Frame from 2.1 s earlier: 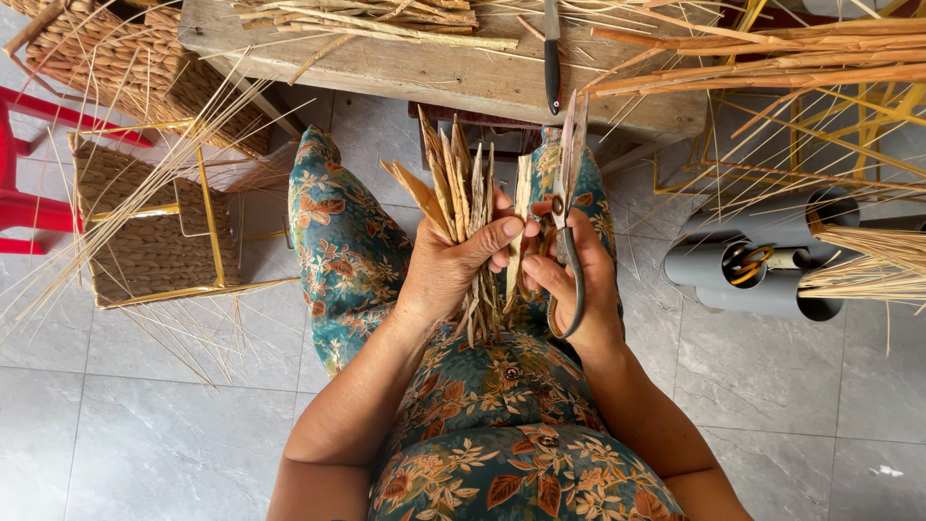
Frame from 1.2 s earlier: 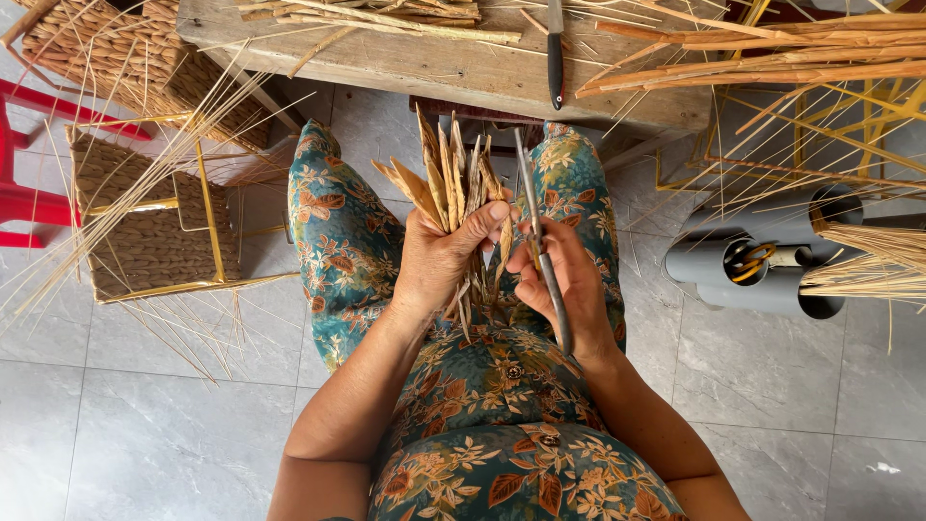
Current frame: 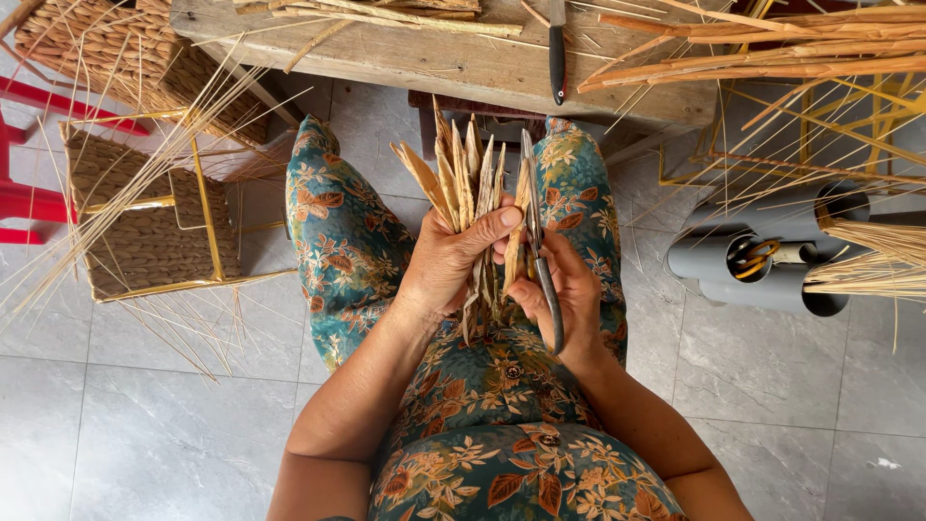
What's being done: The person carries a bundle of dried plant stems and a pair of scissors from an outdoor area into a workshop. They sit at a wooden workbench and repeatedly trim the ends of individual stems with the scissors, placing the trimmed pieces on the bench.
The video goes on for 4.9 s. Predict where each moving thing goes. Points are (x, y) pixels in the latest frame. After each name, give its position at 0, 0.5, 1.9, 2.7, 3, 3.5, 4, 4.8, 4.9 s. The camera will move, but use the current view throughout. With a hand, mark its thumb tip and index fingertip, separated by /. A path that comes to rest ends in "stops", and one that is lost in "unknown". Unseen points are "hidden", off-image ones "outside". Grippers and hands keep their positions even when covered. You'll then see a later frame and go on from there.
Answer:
metal scissors: (538, 246) (577, 184) (565, 190) (542, 227) (544, 227) (550, 228) (564, 206) (549, 240) (549, 240)
bundle of short dried stems: (469, 221) (369, 104) (401, 14) (474, 217) (477, 225) (478, 230) (466, 230) stops
left hand: (507, 213)/(511, 201) (406, 59)/(405, 63) outside (519, 211)/(516, 204) (524, 220)/(520, 206) (526, 230)/(526, 212) (505, 222)/(514, 198) (515, 223)/(518, 201) (514, 224)/(517, 202)
right hand: (515, 284)/(524, 224) (559, 192)/(558, 172) (548, 205)/(547, 179) (507, 250)/(542, 187) (507, 254)/(546, 192) (515, 259)/(550, 199) (537, 259)/(534, 205) (529, 288)/(530, 211) (528, 286)/(531, 213)

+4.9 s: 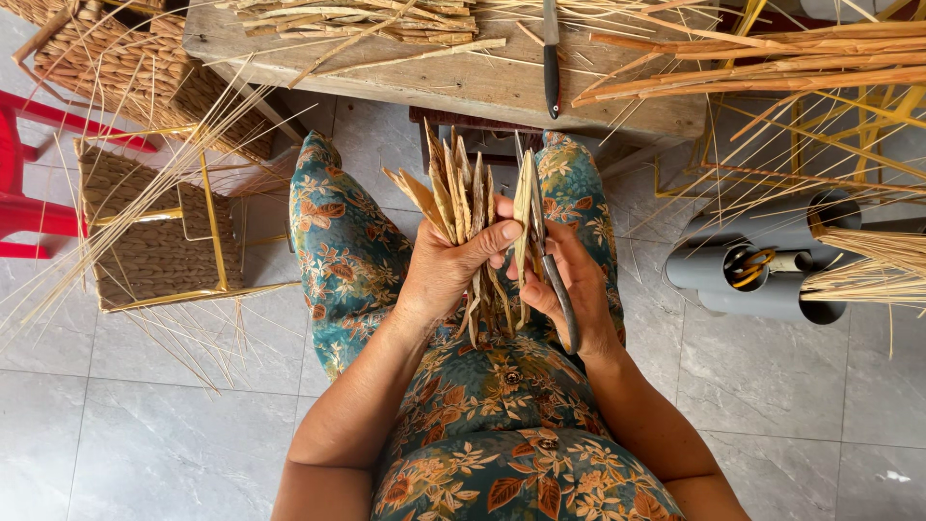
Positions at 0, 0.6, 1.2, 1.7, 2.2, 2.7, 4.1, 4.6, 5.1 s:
metal scissors: (544, 246) (547, 251) (562, 218) (565, 191) (560, 185) (591, 176) (539, 249) (543, 251) (561, 230)
bundle of short dried stems: (466, 232) (470, 237) (453, 215) (399, 79) (418, 68) (466, 173) (469, 226) (471, 231) (473, 235)
left hand: (510, 231)/(513, 210) (517, 236)/(517, 219) (484, 203)/(489, 188) (425, 53)/(418, 51) (442, 58)/(432, 49) (503, 162)/(498, 145) (516, 218)/(513, 206) (519, 223)/(516, 210) (513, 238)/(520, 208)
right hand: (524, 290)/(527, 221) (523, 292)/(530, 226) (544, 254)/(542, 215) (548, 205)/(546, 186) (541, 198)/(543, 175) (559, 196)/(587, 159) (510, 285)/(533, 223) (514, 285)/(537, 228) (550, 285)/(527, 224)

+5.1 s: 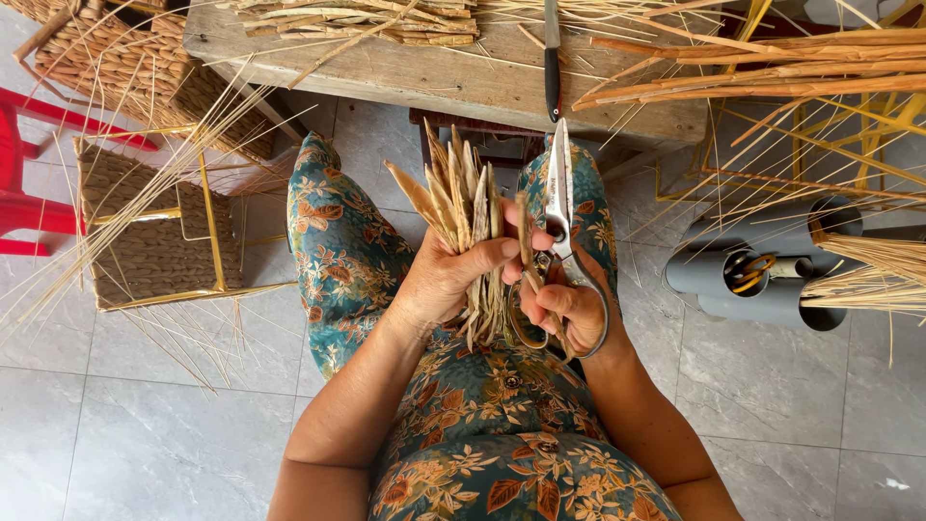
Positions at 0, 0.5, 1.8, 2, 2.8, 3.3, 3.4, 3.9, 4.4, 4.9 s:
metal scissors: (558, 234) (542, 240) (573, 211) (574, 202) (556, 190) (548, 202) (548, 199) (542, 95) (440, 103) (403, 199)
bundle of short dried stems: (470, 239) (459, 223) (416, 199) (368, 146) (399, 5) outside outside (408, 233) (370, 223) (309, 231)
left hand: (510, 243)/(518, 213) (498, 210)/(498, 187) (440, 179)/(448, 177) (384, 92)/(382, 94) outside outside outside (447, 223)/(452, 217) (413, 211)/(414, 205) (336, 192)/(339, 185)
right hand: (547, 291)/(525, 228) (521, 281)/(533, 213) (555, 239)/(551, 203) (557, 213)/(555, 192) (532, 203)/(536, 183) (527, 215)/(529, 191) (529, 213)/(531, 190) (482, 144)/(522, 81) (402, 147)/(418, 92) (395, 244)/(401, 172)

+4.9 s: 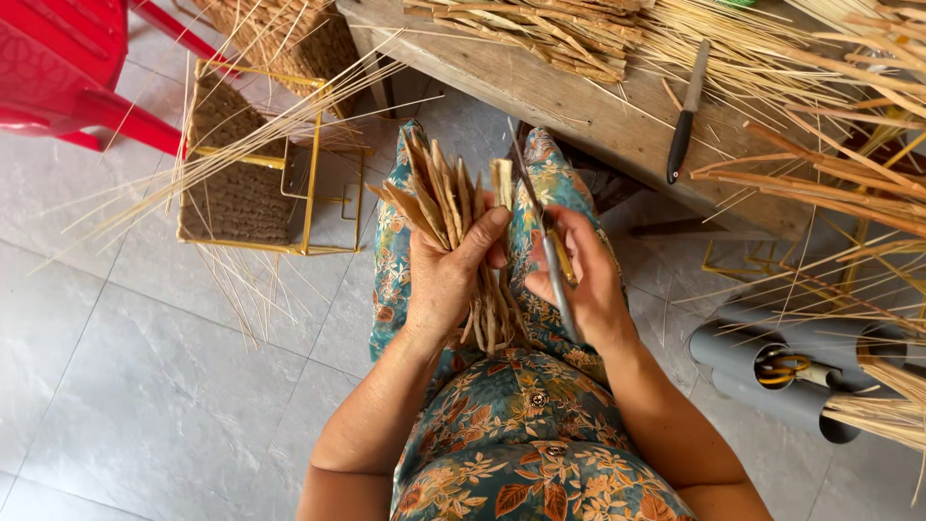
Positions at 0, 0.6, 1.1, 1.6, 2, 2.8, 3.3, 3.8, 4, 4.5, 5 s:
metal scissors: (547, 234) (585, 291) (589, 296) (625, 299) (623, 298) (599, 316) (591, 318) (589, 316) (589, 317) (627, 246) (618, 227)
bundle of short dried stems: (457, 243) (521, 287) (533, 297) (531, 301) (530, 294) (527, 290) (520, 286) (521, 285) (523, 286) (480, 214) (531, 48)
left hand: (501, 216)/(497, 206) (566, 265)/(568, 253) (582, 284)/(578, 270) (573, 296)/(578, 269) (575, 297)/(575, 274) (573, 293)/(566, 273) (565, 286)/(559, 268) (567, 288)/(560, 270) (569, 291)/(562, 269) (512, 182)/(510, 171) (560, 29)/(545, 21)
right hand: (528, 276)/(549, 207) (554, 340)/(586, 267) (558, 335)/(593, 276) (598, 350)/(586, 277) (607, 344)/(593, 268) (584, 366)/(578, 284) (562, 352)/(585, 287) (555, 350)/(584, 292) (555, 351)/(583, 293) (613, 260)/(607, 232) (604, 234)/(599, 214)

